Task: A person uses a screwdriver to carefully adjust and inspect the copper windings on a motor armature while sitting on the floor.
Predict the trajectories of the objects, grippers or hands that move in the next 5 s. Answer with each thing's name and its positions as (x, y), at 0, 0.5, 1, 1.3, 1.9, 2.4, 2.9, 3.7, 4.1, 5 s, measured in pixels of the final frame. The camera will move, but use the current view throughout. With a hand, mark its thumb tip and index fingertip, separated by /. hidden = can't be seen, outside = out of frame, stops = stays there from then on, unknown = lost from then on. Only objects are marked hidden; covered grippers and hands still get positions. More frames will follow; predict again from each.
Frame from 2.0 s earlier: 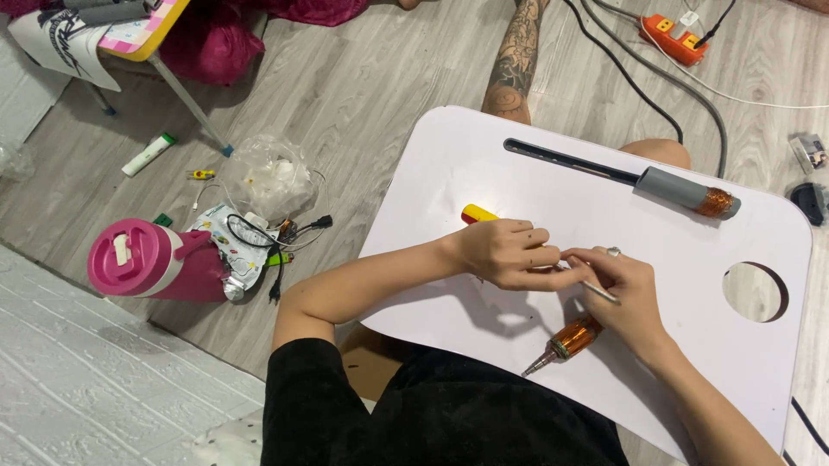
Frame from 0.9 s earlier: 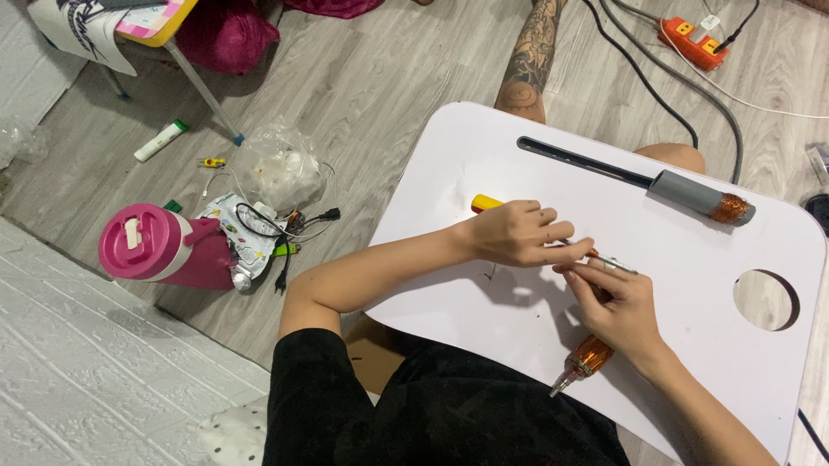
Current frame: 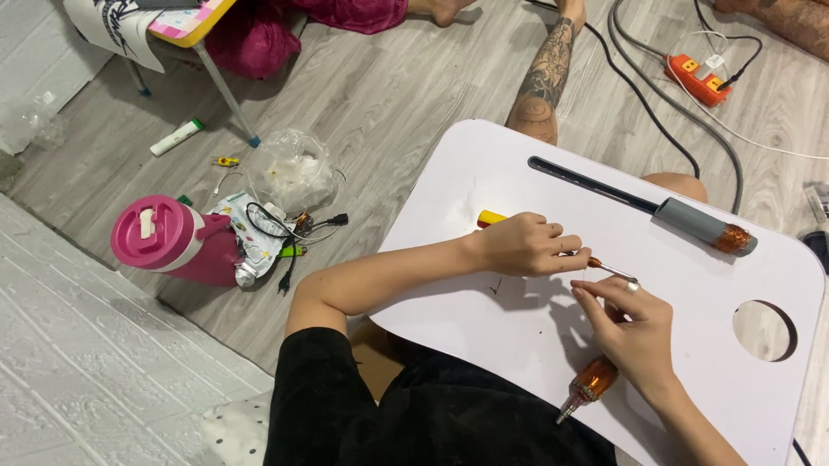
screwdriver with yellow and red handle: (587, 259) (584, 306) (577, 253) (580, 284) (582, 303) (602, 247) (575, 287) (590, 239) (577, 265) (582, 275)
copper-wound motor armature: (595, 379) (600, 377) (605, 367) (610, 371) (618, 374) (614, 368) (621, 363) (615, 360) (632, 361) (632, 355)
left hand: (575, 247)/(583, 252) (577, 306)/(585, 298) (565, 242)/(567, 245) (580, 279)/(572, 272) (577, 296)/(574, 292) (593, 242)/(585, 241) (567, 282)/(565, 273) (595, 241)/(616, 234) (571, 262)/(570, 259) (568, 266)/(564, 266)
right hand: (574, 290)/(573, 284) (604, 280)/(601, 279) (590, 276)/(588, 271) (603, 271)/(598, 270) (606, 282)/(601, 280) (606, 278)/(594, 271) (628, 276)/(615, 275) (585, 288)/(581, 267) (612, 275)/(598, 271) (610, 284)/(601, 272)

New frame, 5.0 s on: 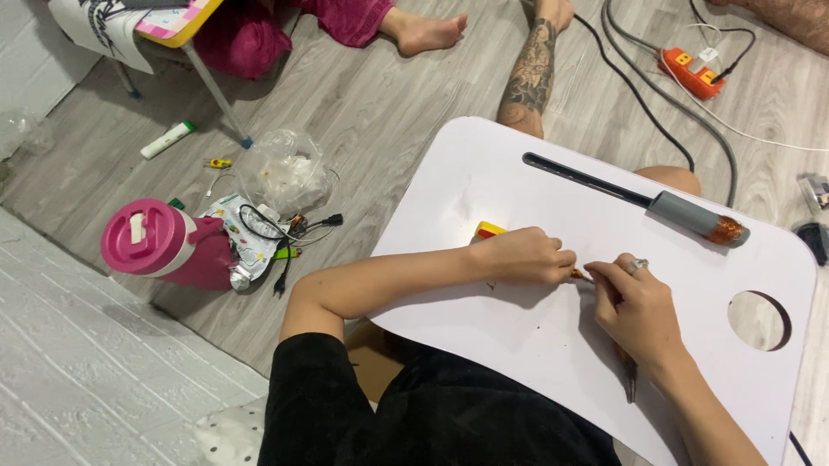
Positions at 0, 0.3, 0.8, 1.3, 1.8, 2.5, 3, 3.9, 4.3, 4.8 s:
screwdriver with yellow and red handle: (573, 272) (569, 273) (584, 247) (583, 241) stops
copper-wound motor armature: (623, 349) (630, 342) (625, 335) (621, 331) stops
left hand: (558, 263)/(554, 263) (563, 271)/(572, 264) (586, 249)/(588, 236) (579, 241)/(574, 236) (578, 243)/(568, 236) (578, 246)/(569, 239) (579, 247)/(571, 239) (577, 246)/(571, 238) (576, 245)/(569, 238) (573, 240)/(586, 235)
right hand: (600, 280)/(591, 268) (589, 266)/(579, 266) (589, 267)/(581, 266) (586, 274)/(591, 274) stops

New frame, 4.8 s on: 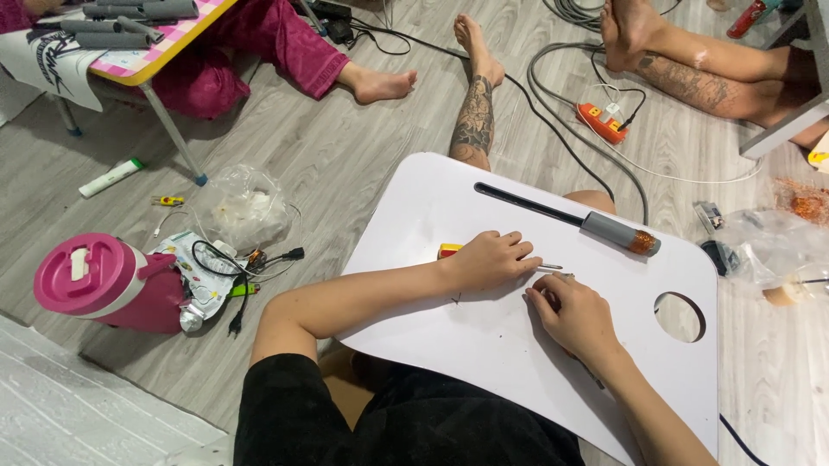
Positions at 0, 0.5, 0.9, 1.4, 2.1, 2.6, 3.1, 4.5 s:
screwdriver with yellow and red handle: (528, 264) (525, 242) (527, 245) (522, 244) (543, 275) (521, 312) (526, 282) (525, 271)
copper-wound motor armature: (567, 339) (561, 336) (556, 334) (565, 306) (542, 300) (526, 295) (530, 300) (538, 321)
left hand: (523, 263)/(533, 258) (522, 245)/(538, 237) (525, 246)/(537, 242) (521, 243)/(533, 239) (536, 271)/(537, 267) (520, 305)/(516, 301) (520, 278)/(522, 273) (519, 270)/(522, 261)
right hand: (534, 292)/(539, 294) (534, 289)/(533, 290) (535, 288)/(531, 283) (536, 292)/(529, 286) (536, 289)/(534, 290) (542, 291)/(539, 291) (553, 284)/(547, 283) (546, 283)/(541, 281)

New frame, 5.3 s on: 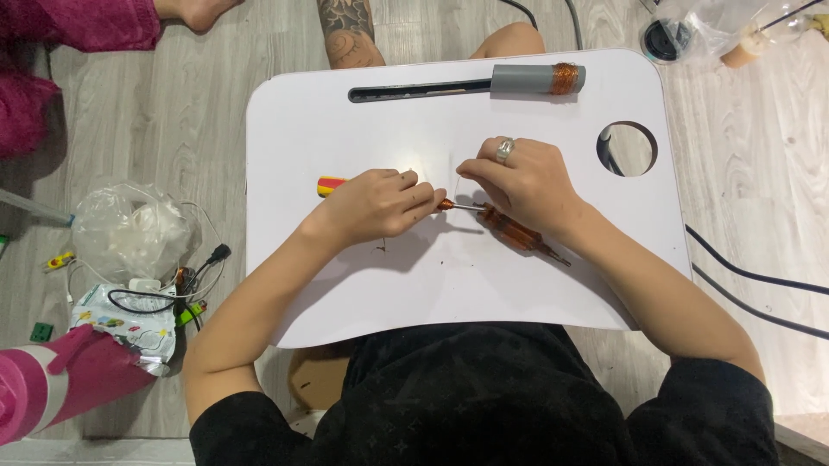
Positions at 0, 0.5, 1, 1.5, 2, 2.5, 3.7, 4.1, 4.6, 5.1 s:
screwdriver with yellow and red handle: (440, 203) (443, 185) (441, 218) (432, 198) (434, 185) (444, 241) (432, 176) (454, 232) (444, 182) (454, 202)
copper-wound motor armature: (516, 232) (522, 234) (527, 235) (518, 213) (509, 191) (499, 167) (446, 177) (443, 199) (440, 204) (445, 227)
left hand: (441, 203)/(425, 197) (442, 187)/(444, 175) (440, 211)/(427, 206) (420, 186)/(412, 191) (422, 171)/(409, 184) (451, 237)/(426, 227) (430, 177)/(419, 169) (445, 222)/(440, 216) (439, 182)/(437, 167) (453, 206)/(446, 193)
right hand: (465, 163)/(466, 169) (455, 182)/(455, 189) (459, 184)/(457, 185) (460, 192)/(453, 198) (456, 206)/(446, 204) (453, 205)/(447, 208) (455, 212)/(450, 213) (469, 196)/(466, 200) (469, 198)/(459, 196) (465, 192)/(452, 196)

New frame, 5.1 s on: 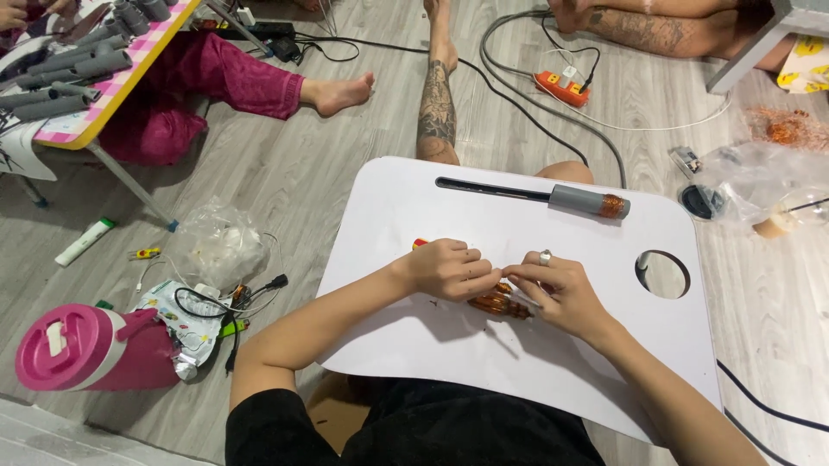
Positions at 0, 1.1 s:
screwdriver with yellow and red handle: (499, 283) (487, 235)
left hand: (497, 286)/(492, 274) (480, 233)/(503, 225)
right hand: (512, 275)/(501, 276) (500, 268)/(493, 261)

